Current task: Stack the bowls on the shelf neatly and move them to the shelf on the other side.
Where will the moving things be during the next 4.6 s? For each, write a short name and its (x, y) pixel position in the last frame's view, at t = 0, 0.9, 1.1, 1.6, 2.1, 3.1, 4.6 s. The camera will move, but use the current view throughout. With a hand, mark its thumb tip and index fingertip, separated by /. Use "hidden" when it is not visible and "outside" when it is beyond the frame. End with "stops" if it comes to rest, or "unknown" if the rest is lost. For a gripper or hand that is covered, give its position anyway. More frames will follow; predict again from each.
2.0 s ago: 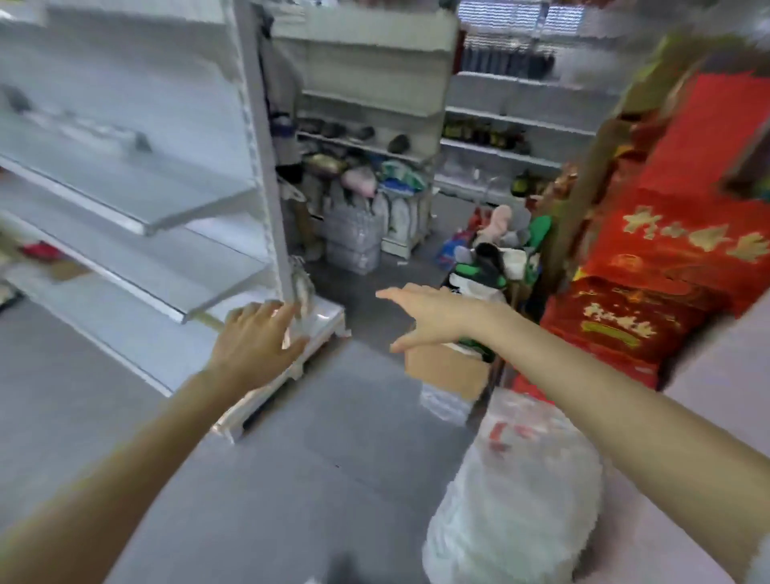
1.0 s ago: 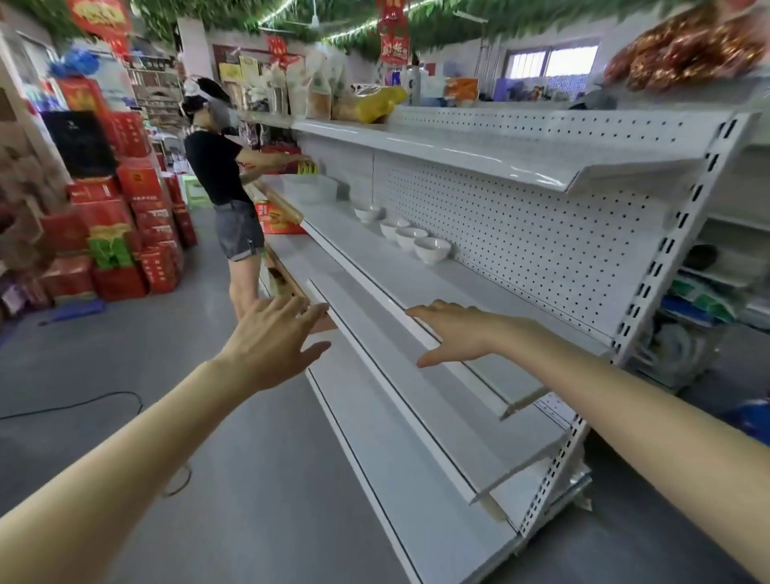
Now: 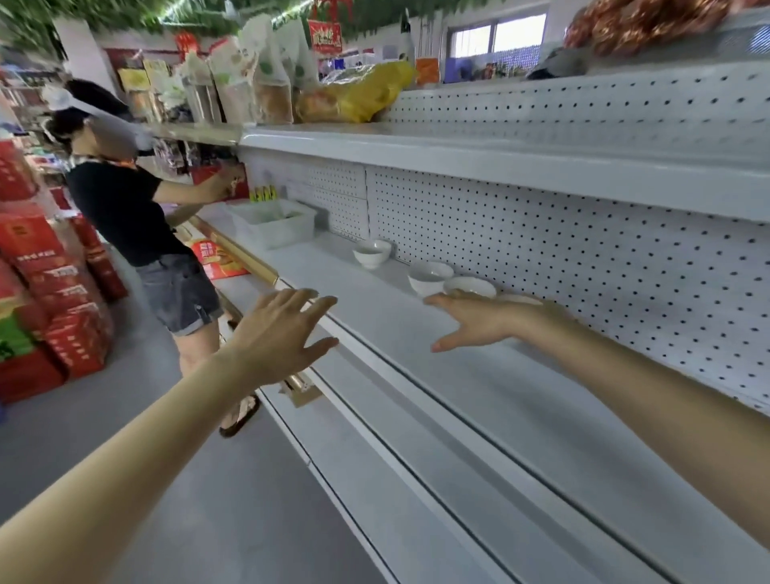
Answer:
white ceramic bowl: (372, 253) (372, 253) (372, 253) (372, 253) (374, 253) (358, 274) (345, 285)
white ceramic bowl: (430, 278) (430, 278) (430, 278) (430, 278) (427, 275) (384, 266) (336, 251)
left hand: (340, 338)/(332, 297) (349, 241)/(356, 224) (356, 252)/(364, 234) (367, 256)/(372, 234) (370, 257)/(373, 239) (339, 277)/(361, 254) (341, 259)/(359, 258)
right hand: (428, 346)/(424, 294) (400, 266)/(420, 242) (403, 274)/(429, 249) (408, 280)/(440, 256) (410, 282)/(446, 258) (375, 285)/(408, 252) (341, 282)/(370, 249)

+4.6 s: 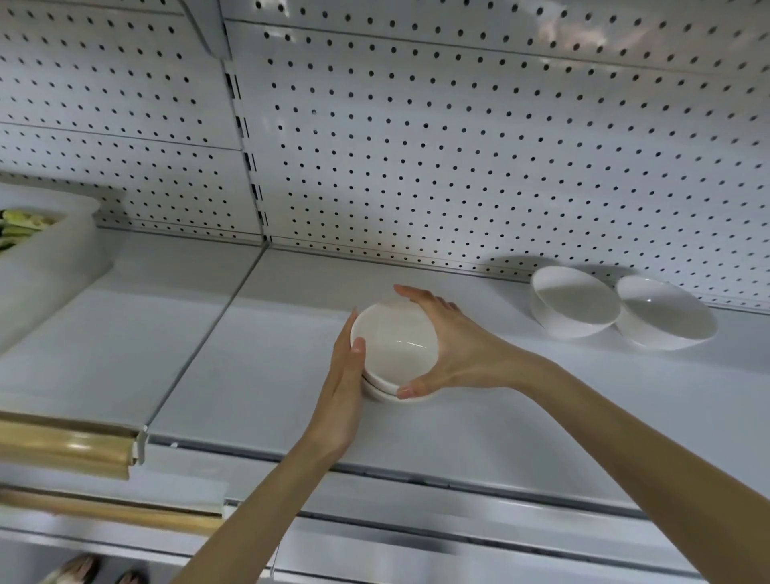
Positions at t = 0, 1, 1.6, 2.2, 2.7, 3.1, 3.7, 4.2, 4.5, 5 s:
white ceramic bowl: (387, 388) (480, 377) (480, 377) (480, 377) (480, 377) (480, 377) (481, 383) (564, 387) (585, 387) (613, 401)
white ceramic bowl: (396, 347) (510, 351) (510, 351) (510, 351) (510, 351) (510, 351) (495, 371) (590, 374) (611, 377) (637, 394)
white ceramic bowl: (574, 301) (574, 301) (578, 299) (557, 275) (497, 316) (497, 321) (492, 324) (585, 331) (600, 332) (630, 346)
left hand: (356, 339)/(359, 307) (435, 309)/(450, 302) (448, 300)/(447, 284) (496, 240)/(482, 224) (445, 281)/(463, 273) (443, 298)/(454, 283) (442, 301)/(445, 283) (531, 305)/(534, 290) (536, 308)/(537, 294) (557, 317)/(559, 305)
right hand: (395, 395)/(395, 282) (566, 323)/(559, 318) (585, 307)/(574, 320) (587, 293)/(558, 304) (512, 346)/(512, 299) (520, 354)/(521, 297) (511, 361)/(508, 306) (601, 369)/(597, 314) (622, 369)/(607, 316) (639, 373)/(612, 328)

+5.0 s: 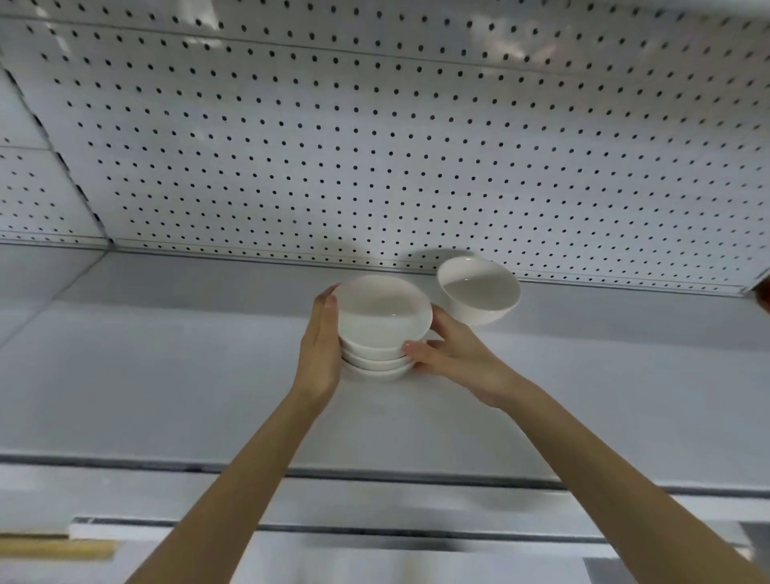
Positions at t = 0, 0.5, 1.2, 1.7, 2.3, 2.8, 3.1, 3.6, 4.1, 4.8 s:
white ceramic bowl: (378, 372) (388, 371) (388, 371) (388, 371) (388, 371) (388, 371) (388, 371) (378, 370) (420, 381) outside
white ceramic bowl: (379, 361) (389, 361) (389, 361) (389, 361) (389, 361) (389, 361) (389, 361) (379, 360) (425, 371) outside
white ceramic bowl: (381, 317) (389, 350) (389, 350) (389, 350) (389, 350) (389, 350) (389, 350) (380, 350) (428, 360) outside
white ceramic bowl: (478, 289) (478, 289) (490, 275) (411, 289) (386, 296) (386, 301) (385, 301) (383, 303) (442, 309) outside
left hand: (331, 295)/(348, 285) (340, 300)/(336, 280) (327, 283)/(321, 259) (354, 243)/(362, 228) (330, 255)/(335, 247) (327, 266)/(343, 259) (334, 269)/(334, 257) (338, 285)/(350, 278) (405, 292)/(414, 279) outside
right hand: (399, 343)/(402, 304) (488, 306)/(477, 324) (494, 303)/(479, 308) (447, 308)/(431, 278) (400, 329)/(416, 269) (405, 332)/(408, 272) (409, 331)/(407, 276) (406, 329)/(411, 291) (461, 344)/(482, 303) unknown

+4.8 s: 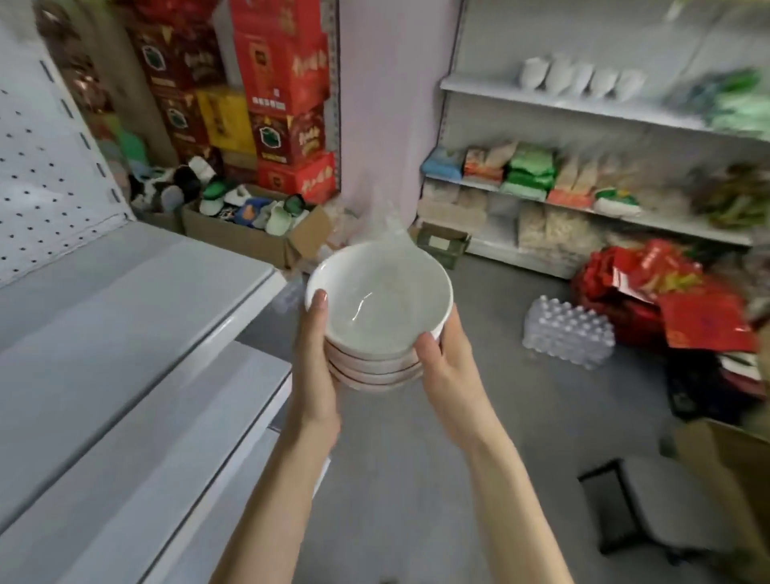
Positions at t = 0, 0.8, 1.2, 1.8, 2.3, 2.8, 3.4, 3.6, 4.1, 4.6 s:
white ceramic bowl: (377, 383) (527, 183) (557, 163) (579, 132) (569, 110) (582, 95) stops
white ceramic bowl: (377, 372) (529, 176) (560, 157) (581, 127) (572, 105) (583, 91) (585, 89) (587, 91) stops
white ceramic bowl: (377, 360) (533, 165) (565, 145) (585, 117) (574, 97) (587, 83) (588, 81) (590, 83) stops
white ceramic bowl: (379, 300) (547, 127) (577, 116) (593, 95) (582, 77) (592, 68) (594, 66) (596, 69) stops
left hand: (329, 292)/(345, 275) (527, 109)/(528, 123) (564, 98)/(561, 112) (583, 82)/(577, 94) (576, 65)/(572, 74) (586, 58)/(580, 67) (589, 56)/(585, 66) (591, 60)/(587, 71) (593, 64)/(588, 74) (586, 67)/(587, 72)
right hand: (399, 327)/(415, 280) (564, 133)/(568, 128) (587, 125)/(589, 121) (605, 87)/(598, 101) (592, 78)/(591, 80) (599, 63)/(595, 74) (600, 67)/(601, 69) (600, 66)/(602, 74) (600, 78)/(602, 79) (592, 81)/(601, 80)

